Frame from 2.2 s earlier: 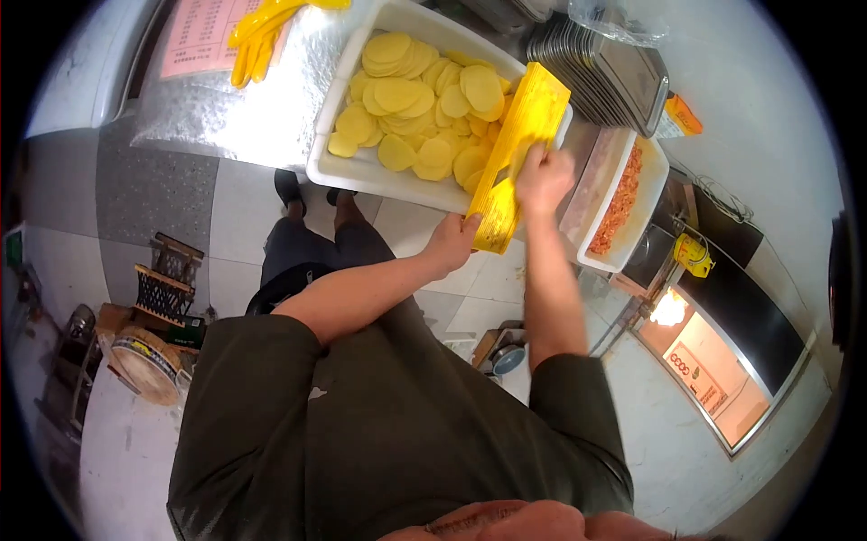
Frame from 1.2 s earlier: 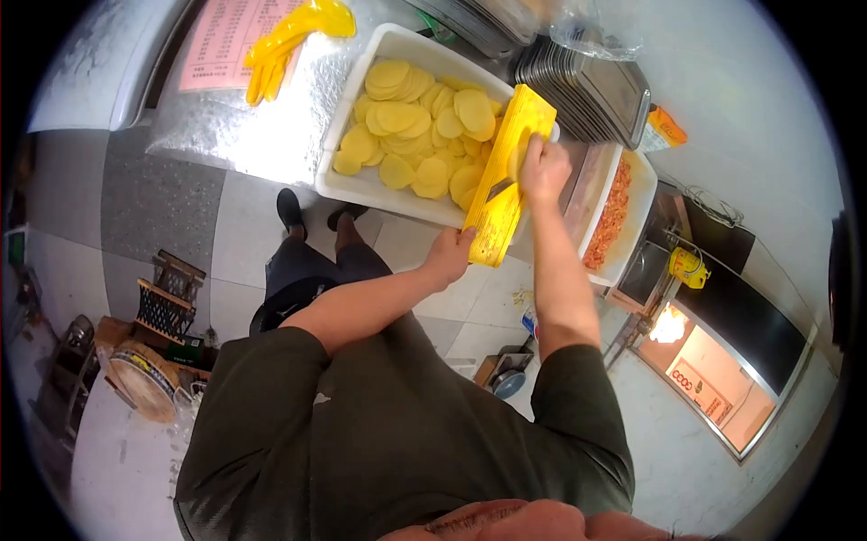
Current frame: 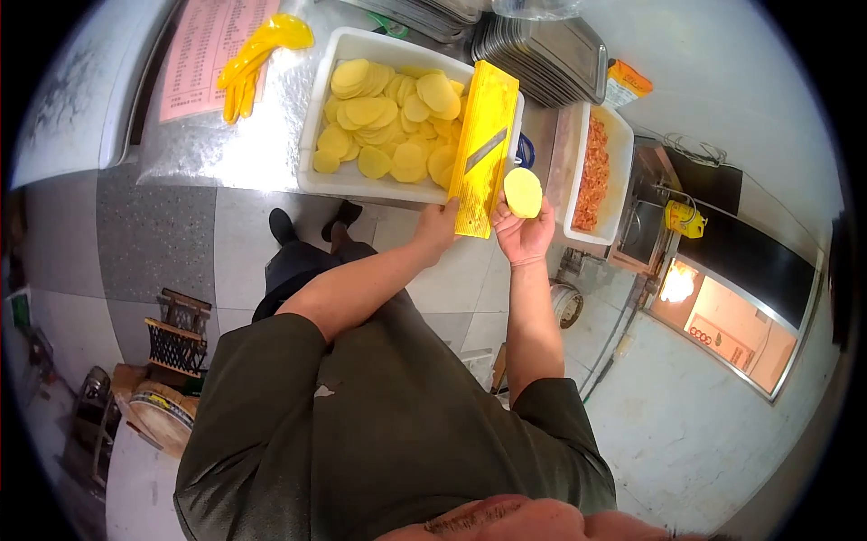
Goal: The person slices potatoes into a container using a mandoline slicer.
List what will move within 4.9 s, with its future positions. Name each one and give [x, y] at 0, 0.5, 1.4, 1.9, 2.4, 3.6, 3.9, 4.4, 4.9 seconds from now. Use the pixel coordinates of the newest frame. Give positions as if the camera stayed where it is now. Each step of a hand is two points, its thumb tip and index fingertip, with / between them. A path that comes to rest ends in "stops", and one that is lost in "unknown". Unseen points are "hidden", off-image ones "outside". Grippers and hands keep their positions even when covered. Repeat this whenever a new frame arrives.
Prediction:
yellow mandoline slicer: [485, 149] [510, 148] [480, 146] stops
peeled potato piece: [523, 192] [561, 234] [475, 197] [480, 193] [482, 193] [492, 189] [487, 179] [483, 185] [486, 187]
left hand: [456, 198]/[459, 207] [497, 222]/[496, 216] [446, 197]/[458, 208] [452, 192]/[455, 207] [452, 194]/[455, 214] [455, 196]/[463, 212] [456, 196]/[461, 210] [456, 194]/[460, 213] [459, 198]/[458, 222]
right hand: [546, 193]/[517, 182] [580, 237]/[557, 221] [468, 203]/[486, 190] [478, 192]/[490, 182] [478, 192]/[485, 183] [482, 182]/[502, 182] [472, 171]/[499, 176] [473, 189]/[495, 188] [479, 187]/[495, 188]

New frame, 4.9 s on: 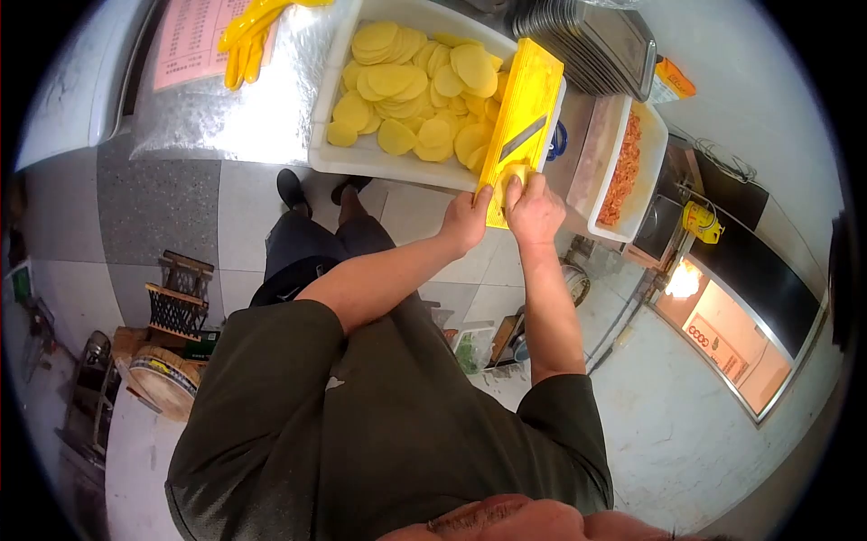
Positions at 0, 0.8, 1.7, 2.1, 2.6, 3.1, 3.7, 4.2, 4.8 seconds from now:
peeled potato piece: [519, 179] [527, 140] [528, 131] [519, 169] [548, 70] [524, 158] [513, 182] [529, 141] [539, 111]
right hand: [511, 178]/[528, 181] [522, 137]/[539, 145] [529, 127]/[538, 141] [516, 165]/[530, 176] [541, 69]/[553, 87] [520, 153]/[530, 165] [510, 179]/[519, 192] [524, 138]/[532, 150] [533, 103]/[541, 117]

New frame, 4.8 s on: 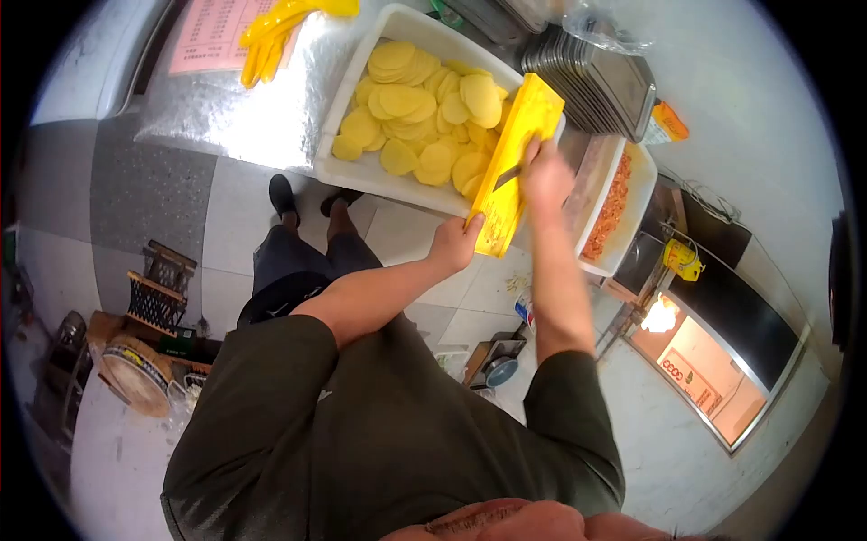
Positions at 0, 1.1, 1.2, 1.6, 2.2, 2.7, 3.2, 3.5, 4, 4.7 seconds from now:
peeled potato piece: [538, 146] [510, 207] [509, 208] [508, 211] [507, 207] [507, 209] [507, 210] [510, 206] [519, 181] [542, 131]
right hand: [534, 138]/[539, 152] [519, 219]/[524, 216] [508, 220]/[519, 208] [505, 223]/[513, 211] [502, 208]/[512, 213] [501, 209]/[509, 220] [503, 210]/[510, 221] [504, 203]/[511, 213] [514, 178]/[520, 189] [534, 127]/[543, 139]

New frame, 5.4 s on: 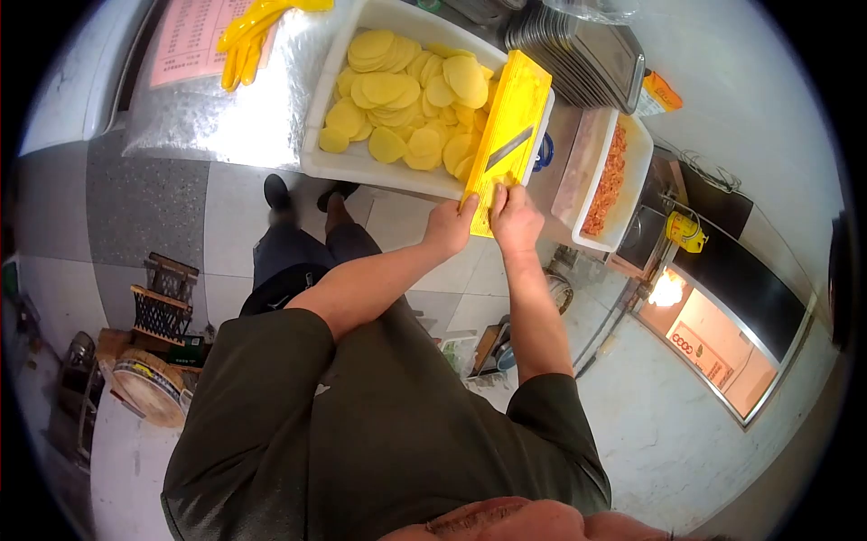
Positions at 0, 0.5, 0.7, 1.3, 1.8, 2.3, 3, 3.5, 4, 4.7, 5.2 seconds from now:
peeled potato piece: [505, 185] [503, 185] [506, 179] [521, 131] [497, 190] [502, 182] [511, 142] [514, 143] [505, 180] [494, 207] [498, 227]
right hand: [500, 185]/[508, 195] [497, 185]/[505, 197] [499, 179]/[506, 190] [515, 129]/[522, 141] [520, 183]/[523, 194] [497, 182]/[503, 193] [508, 141]/[515, 155] [507, 143]/[516, 155] [504, 187]/[517, 177] [491, 230]/[505, 196] [498, 233]/[506, 218]

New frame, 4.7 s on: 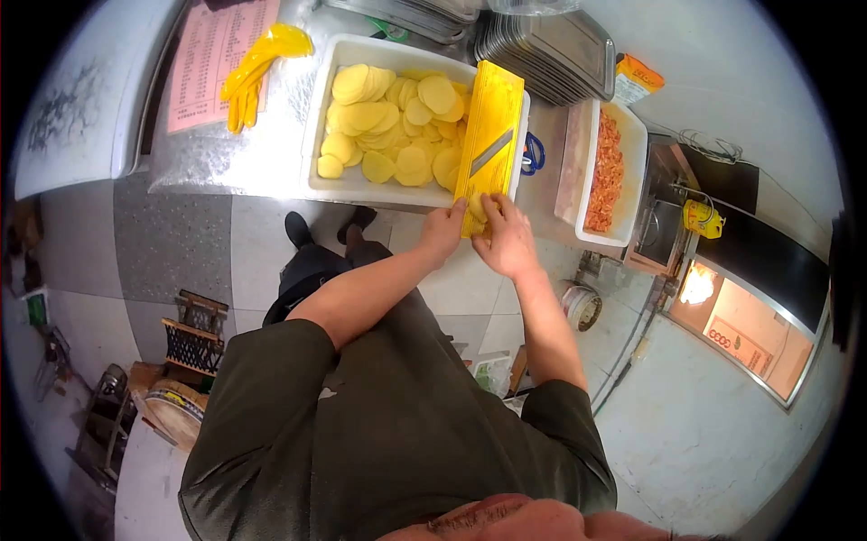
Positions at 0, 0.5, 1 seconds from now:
peeled potato piece: [480, 208] [488, 227] [552, 267]
left hand: [460, 201]/[461, 223] [465, 199]/[470, 213] [479, 219]/[481, 216]
right hand: [481, 231]/[488, 195] [490, 234]/[495, 218] [547, 273]/[549, 260]

